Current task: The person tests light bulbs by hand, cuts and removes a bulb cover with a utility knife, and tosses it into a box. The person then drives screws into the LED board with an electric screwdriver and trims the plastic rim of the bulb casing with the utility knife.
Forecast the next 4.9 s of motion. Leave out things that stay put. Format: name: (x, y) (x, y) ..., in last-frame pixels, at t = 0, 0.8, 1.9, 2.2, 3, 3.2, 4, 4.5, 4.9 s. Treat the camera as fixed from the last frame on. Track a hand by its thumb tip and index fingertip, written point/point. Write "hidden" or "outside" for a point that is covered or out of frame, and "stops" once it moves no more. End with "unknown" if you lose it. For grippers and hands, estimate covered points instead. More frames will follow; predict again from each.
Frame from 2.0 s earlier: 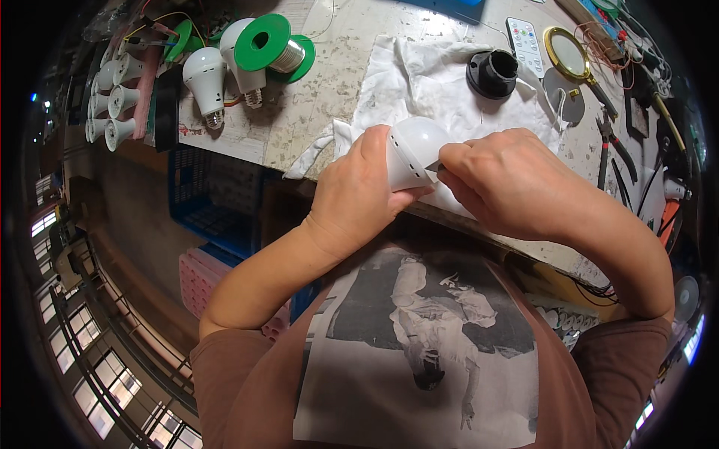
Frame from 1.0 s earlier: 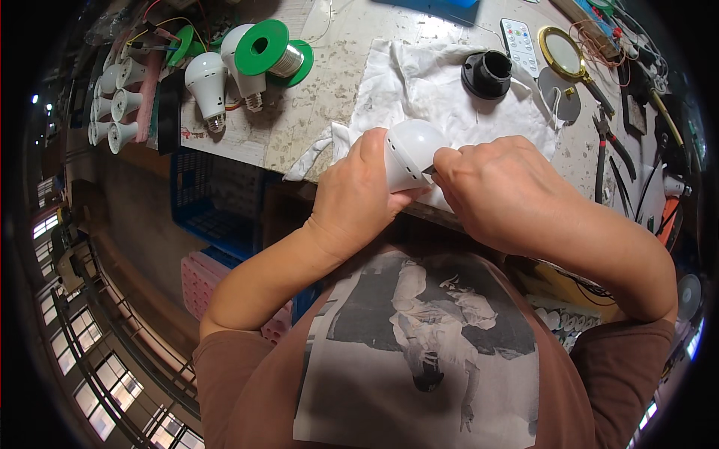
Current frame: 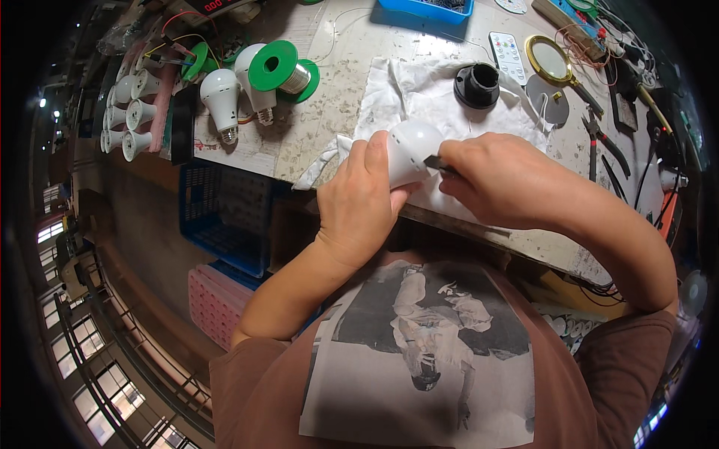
white LED bulb body: (401, 167) (408, 176) (405, 176) (409, 178) (409, 183) (408, 183) (407, 181) (409, 183) (413, 185)
white dome bulb cover: (418, 140) (423, 149) (422, 148) (424, 151) (426, 154) stops
orange and black utility knife: (438, 164) (437, 167) (439, 164) (435, 174) (441, 171) (442, 172) (445, 174) (443, 175) (441, 185)
left hand: (403, 192)/(381, 132) (428, 188)/(390, 132) (426, 193)/(395, 136) (425, 194)/(391, 138) (434, 203)/(404, 142) stops
right hand: (443, 189)/(457, 179) (446, 175)/(464, 175) (452, 176)/(463, 170) (448, 180)/(464, 175) (455, 180)/(466, 179) unknown

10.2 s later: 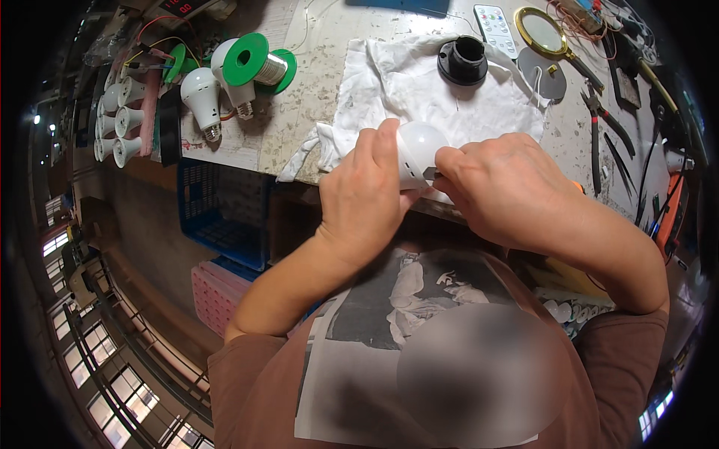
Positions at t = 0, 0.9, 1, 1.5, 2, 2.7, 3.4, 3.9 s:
right hand: (455, 189)/(462, 174) (448, 177)/(460, 171) (449, 176)/(461, 170) (455, 182)/(461, 176) (444, 185)/(457, 179) (445, 181)/(458, 177) (446, 189)/(458, 184) (440, 182)/(457, 182)

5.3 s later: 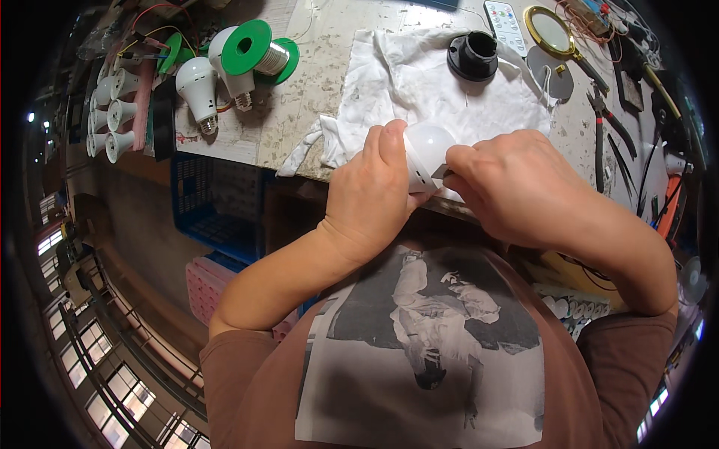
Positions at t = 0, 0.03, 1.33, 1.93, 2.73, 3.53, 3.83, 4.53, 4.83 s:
white LED bulb body: (416, 178) (415, 178) (418, 179) (415, 177) (414, 176) (411, 175) (405, 168) (410, 172) (412, 174)

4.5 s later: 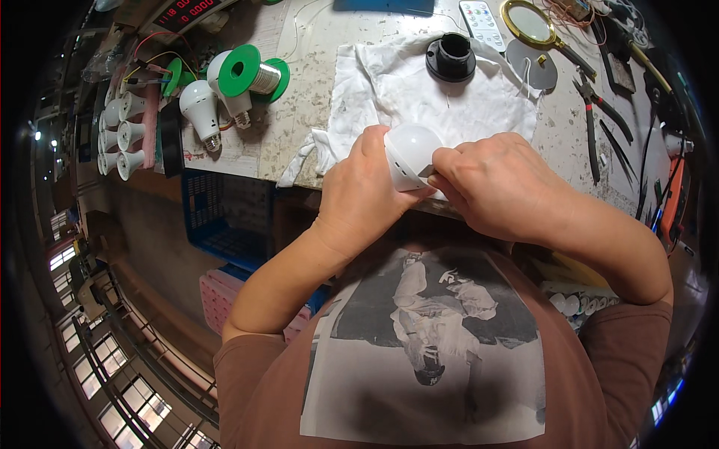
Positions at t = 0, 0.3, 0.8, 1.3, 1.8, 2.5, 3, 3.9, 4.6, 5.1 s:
white LED bulb body: (401, 176) (403, 178) (363, 206) (382, 237) (376, 237) (369, 221) (373, 225) (398, 194) (356, 235) (355, 282)
white dome bulb cover: (415, 146) (418, 148) (376, 172) (356, 231) hidden hidden (322, 237) (379, 371) hidden hidden
orange and black utility knife: (427, 172) (427, 176) (513, 128) (552, 137) stops
left hand: (430, 190)/(386, 133) (431, 188)/(387, 131) (416, 217)/(364, 145) (361, 238)/(345, 213) (362, 208)/(358, 213) (354, 198)/(358, 200) (295, 219)/(314, 217) (364, 379)/(369, 373) (368, 368)/(368, 369) (352, 348)/(349, 352)
right hand: (451, 186)/(456, 178) (452, 186)/(455, 176) (510, 154)/(513, 130) (385, 252)/(371, 222) (363, 261)/(370, 231) (356, 245)/(366, 208) (376, 251)/(366, 209) (404, 213)/(399, 196) (363, 255)/(348, 225) (357, 306)/(335, 269)

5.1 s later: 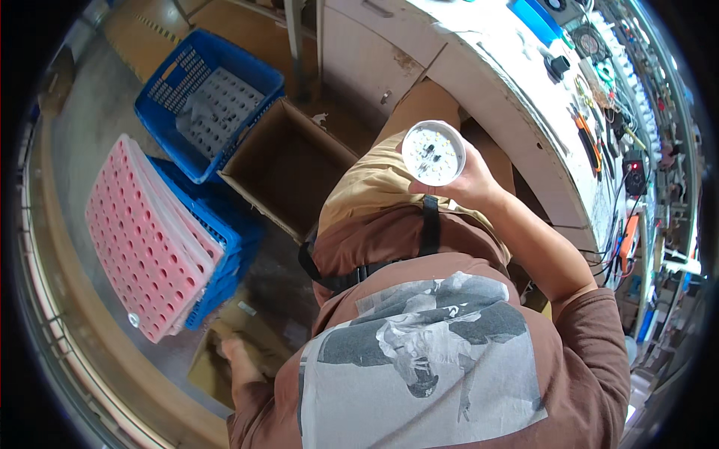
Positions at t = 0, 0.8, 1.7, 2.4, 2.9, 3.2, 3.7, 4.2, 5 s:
white LED bulb body: (434, 155) (540, 70) (548, 88) (563, 92) (564, 91) (563, 92) (563, 91) (548, 81) (542, 43)
left hand: (242, 334)/(235, 338) (439, 95)/(438, 69) (538, 99)/(547, 53) (541, 106)/(556, 63) (544, 101)/(559, 65) (539, 106)/(559, 62) (545, 99)/(561, 63) (566, 101)/(542, 59) (562, 47)/(523, 30)
right hand: (408, 193)/(410, 133) (544, 89)/(522, 55) (552, 105)/(526, 75) (565, 88)/(538, 54) (574, 91)/(537, 56) (565, 91)/(542, 52) (563, 96)/(543, 54) (537, 97)/(543, 56) outside/(588, 0)

